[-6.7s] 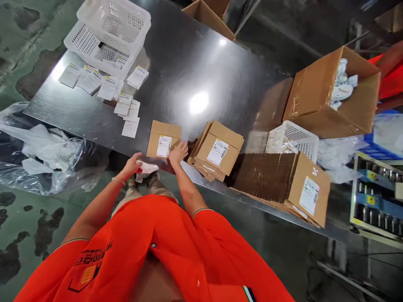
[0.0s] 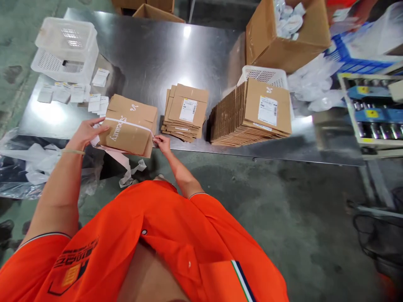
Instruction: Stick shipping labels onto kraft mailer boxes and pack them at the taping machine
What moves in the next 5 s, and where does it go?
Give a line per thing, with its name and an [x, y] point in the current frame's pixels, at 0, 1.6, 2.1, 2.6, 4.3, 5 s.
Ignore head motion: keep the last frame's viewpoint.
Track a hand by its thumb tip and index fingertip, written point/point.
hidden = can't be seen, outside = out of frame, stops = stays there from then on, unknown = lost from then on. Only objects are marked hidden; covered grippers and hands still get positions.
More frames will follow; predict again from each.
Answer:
white shipping label strip: [115, 156] [104, 147] [94, 145] [103, 147] [109, 179] [84, 217]
white plastic strap: [129, 123] [133, 125] [143, 128] [154, 126] outside [61, 156]
left hand: [113, 126]/[104, 119] [115, 127]/[116, 119] [144, 128]/[142, 119] [154, 133]/[151, 122] [122, 165]/[120, 157] [78, 209]/[86, 207]
right hand: [151, 138]/[154, 140] [157, 141]/[158, 139] [154, 134]/[155, 137] [159, 127]/[165, 138] outside [63, 166]/[65, 167]

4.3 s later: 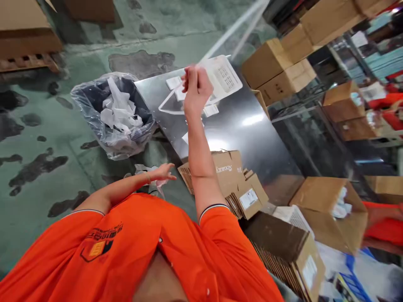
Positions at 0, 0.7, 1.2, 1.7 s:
white shipping label strip: [151, 174] [112, 185] [120, 149] [159, 166]
white plastic strap: [205, 60] [136, 119] [126, 118] hidden
left hand: [174, 180]/[173, 167] [116, 175]/[117, 176] [120, 139]/[122, 135] [169, 141]/[166, 140]
right hand: [189, 67]/[177, 79] [128, 126]/[129, 127] [130, 121]/[129, 126] [166, 156]/[169, 153]

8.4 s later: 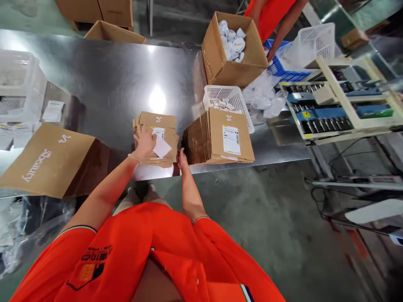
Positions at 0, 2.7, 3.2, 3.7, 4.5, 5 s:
white shipping label strip: [161, 148] hidden [155, 136] [155, 141] [143, 156] [141, 158]
single flat kraft mailer box: [157, 131] hidden [138, 134] [141, 133] stops
short stack of labelled kraft mailers: [156, 140] [146, 145] [137, 138] [141, 137] stops
left hand: [156, 134]/[155, 133] [128, 144]/[129, 146] [143, 130]/[141, 130] [149, 132]/[146, 135] [148, 138]/[147, 142] [147, 141]/[146, 144]
right hand: [181, 145]/[173, 150] [162, 131]/[160, 140] unknown

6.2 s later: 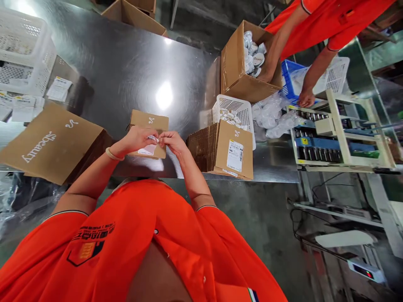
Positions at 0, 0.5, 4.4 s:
white shipping label strip: [149, 148] [152, 146] [195, 109]

